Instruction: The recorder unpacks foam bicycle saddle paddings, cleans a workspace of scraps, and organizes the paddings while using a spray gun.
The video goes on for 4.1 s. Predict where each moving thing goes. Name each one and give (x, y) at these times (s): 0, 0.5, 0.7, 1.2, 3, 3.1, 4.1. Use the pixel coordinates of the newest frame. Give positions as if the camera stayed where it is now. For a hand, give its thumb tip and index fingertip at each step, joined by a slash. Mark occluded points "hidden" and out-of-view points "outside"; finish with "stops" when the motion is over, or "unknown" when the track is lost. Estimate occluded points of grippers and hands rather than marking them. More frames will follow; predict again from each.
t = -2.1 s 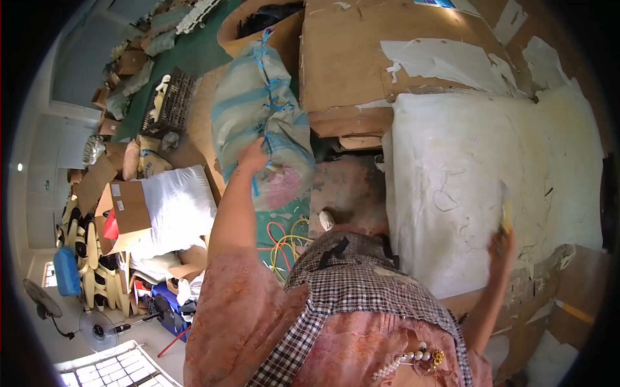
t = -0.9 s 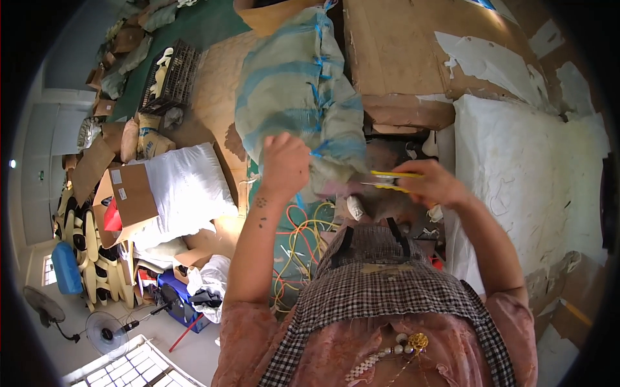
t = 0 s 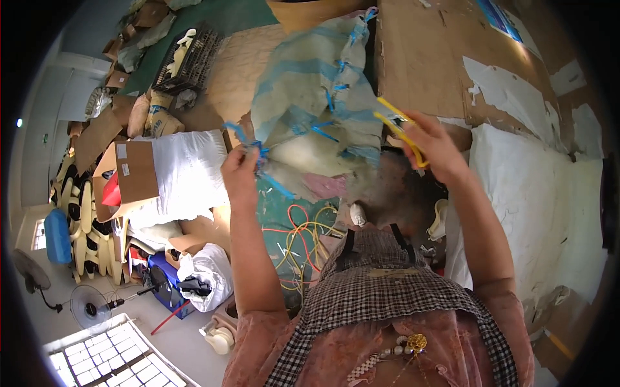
green woven sack with blue stripes: (315, 111) (313, 117) (316, 117) (307, 136) (334, 34) (343, 33) (355, 64)
yellow utility knife: (399, 131) (365, 131) (367, 146) (369, 162) (438, 11) (447, 17) (381, 35)
blue plastic tie strip: (254, 150) (264, 164) (280, 199) (232, 250) hidden hidden hidden
left hand: (250, 149)/(251, 148) (229, 122)/(241, 119) (255, 197)/(244, 197) (198, 253)/(192, 254) (213, 93)/(219, 80) (227, 89)/(231, 78) (317, 33)/(313, 33)
right hand: (405, 124)/(396, 117) (372, 127)/(366, 123) (376, 140)/(368, 136) (376, 168)/(367, 158) (416, 29)/(417, 27) (426, 31)/(427, 30) (381, 47)/(388, 46)

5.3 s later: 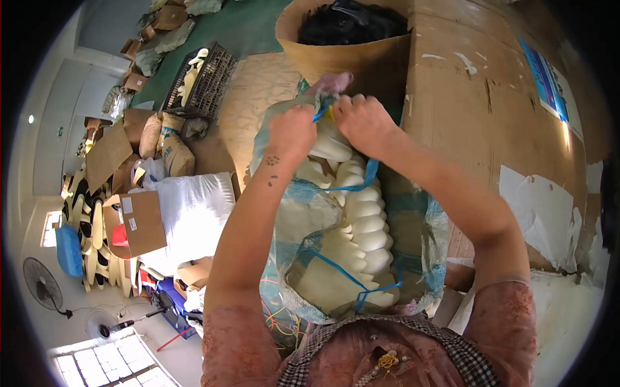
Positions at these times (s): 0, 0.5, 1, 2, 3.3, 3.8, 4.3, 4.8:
green woven sack with blue stripes: (344, 208) (333, 198) (331, 193) (322, 175) (315, 205) (343, 199) (331, 217) (339, 217)
yellow utility knife: (331, 112) (534, 14) (423, 98) (468, 319) hidden hidden hidden hidden
blue plastic tie strip: (325, 108) (456, 48) (396, 79) (459, 161) (459, 161) (475, 201) (435, 223) (460, 230)
left hand: (309, 120)/(307, 118) (220, 143)/(218, 136) (192, 204)/(187, 192) (381, 61)/(375, 65) (189, 206)/(194, 193) (213, 182)/(215, 162) (213, 217)/(213, 199) (238, 296)/(225, 279)
right hand: (350, 122)/(346, 113) (532, 17)/(535, 18) (404, 103)/(410, 103) (466, 328)/(477, 320) (428, 189)/(419, 175) (466, 207)/(466, 202) (438, 208)/(445, 194) (482, 211)/(476, 205)

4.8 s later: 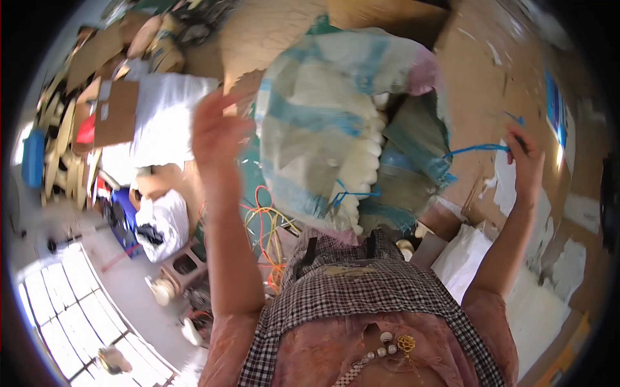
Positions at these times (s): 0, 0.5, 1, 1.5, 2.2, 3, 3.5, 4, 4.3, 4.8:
green woven sack with blue stripes: (351, 134) (351, 134) (351, 134) (351, 134) (351, 134) (360, 134) stops
blue plastic tie strip: (480, 149) (192, 335) (195, 351) outside hidden hidden hidden hidden hidden hidden
left hand: (241, 140)/(228, 118) (208, 308)/(212, 300) (226, 329)/(218, 323) outside (178, 383)/(177, 378) (296, 129)/(292, 119) (351, 130)/(359, 113) (333, 132)/(357, 128) (332, 134)/(354, 133) (344, 131)/(365, 126)
right hand: (498, 143)/(494, 135) (212, 290)/(201, 277) (222, 330)/(225, 328) (235, 278)/(233, 273) (248, 283)/(246, 276) (360, 216)/(360, 209) (339, 210)/(349, 210) (337, 219)/(334, 214) (337, 209)/(341, 208) (366, 220)/(373, 217)

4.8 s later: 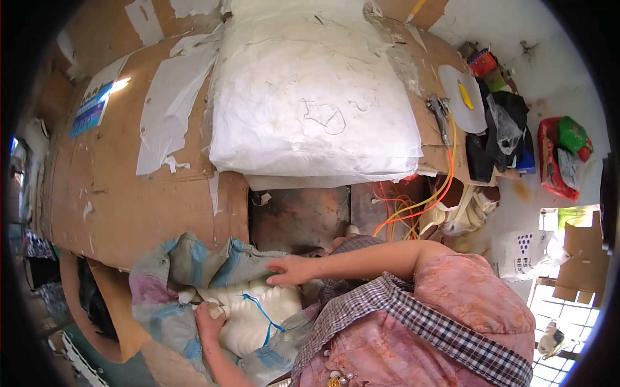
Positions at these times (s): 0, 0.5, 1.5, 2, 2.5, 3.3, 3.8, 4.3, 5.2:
large white paper sheet: (310, 92) (310, 92) (310, 92) (297, 52) (285, 77) (294, 53) (292, 90) (303, 71) (303, 71)
left hand: (224, 317)/(210, 303) (282, 211)/(272, 207) (259, 3)/(252, 0) outside unknown
right hand: (270, 284)/(268, 267) (398, 181)/(392, 181) (377, 26)/(374, 27) (348, 6)/(352, 15) (313, 59)/(318, 63) (298, 10)/(303, 7) (344, 100)/(348, 100) (344, 40)/(344, 33) (317, 30)/(314, 27)

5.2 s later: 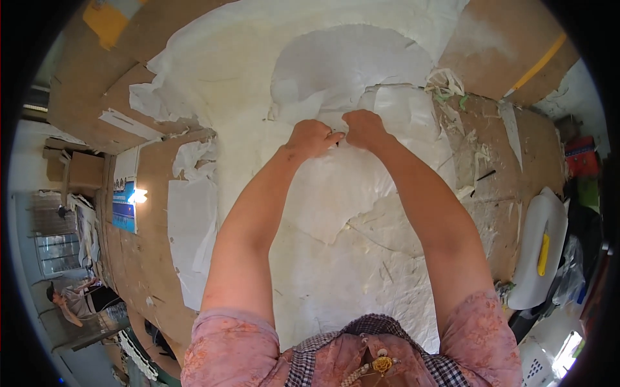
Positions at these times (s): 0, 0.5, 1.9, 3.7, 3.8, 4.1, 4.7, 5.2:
large white paper sheet: (334, 218) (328, 211) (340, 200) (319, 202) (321, 202) (314, 213) (319, 213) (303, 221)
left hand: (339, 143)/(323, 146) (320, 128)/(312, 126) unknown
right hand: (352, 136)/(349, 126) (353, 199)/(354, 165) (415, 27)/(412, 27) (294, 91)/(311, 100) (289, 101)/(305, 110) (270, 177)/(281, 177) (251, 52)/(257, 47) (234, 7)/(248, 9)

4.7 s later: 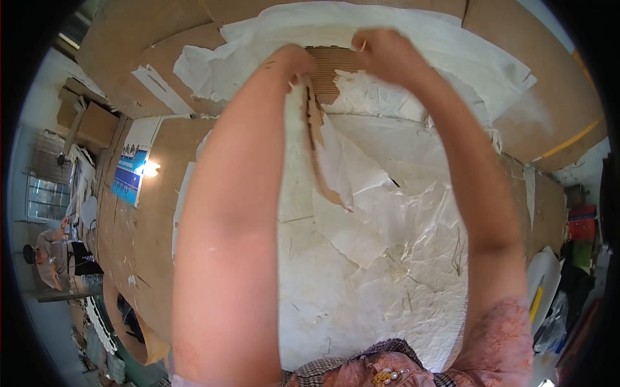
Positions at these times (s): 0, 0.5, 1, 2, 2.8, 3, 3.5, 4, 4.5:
large white paper sheet: (363, 237) (344, 241) (344, 258) (344, 251) (346, 264) (350, 259) (349, 260) (345, 278) (322, 329)
left hand: (308, 71)/(302, 78) (289, 210)/(285, 216) (244, 234)/(229, 221) (296, 147)/(287, 160) (306, 217)/(297, 229) (316, 209)/(300, 217) (326, 206)/(324, 193) (315, 241)/(318, 229) (305, 336)/(309, 330)
right hand: (351, 65)/(354, 62) (342, 13)/(351, 21) (355, 35)/(365, 36) (357, 186)/(371, 191) (361, 213)/(372, 212) (367, 212)/(376, 204) (345, 211)/(343, 185) (347, 242)/(346, 230) (342, 338)/(339, 336)

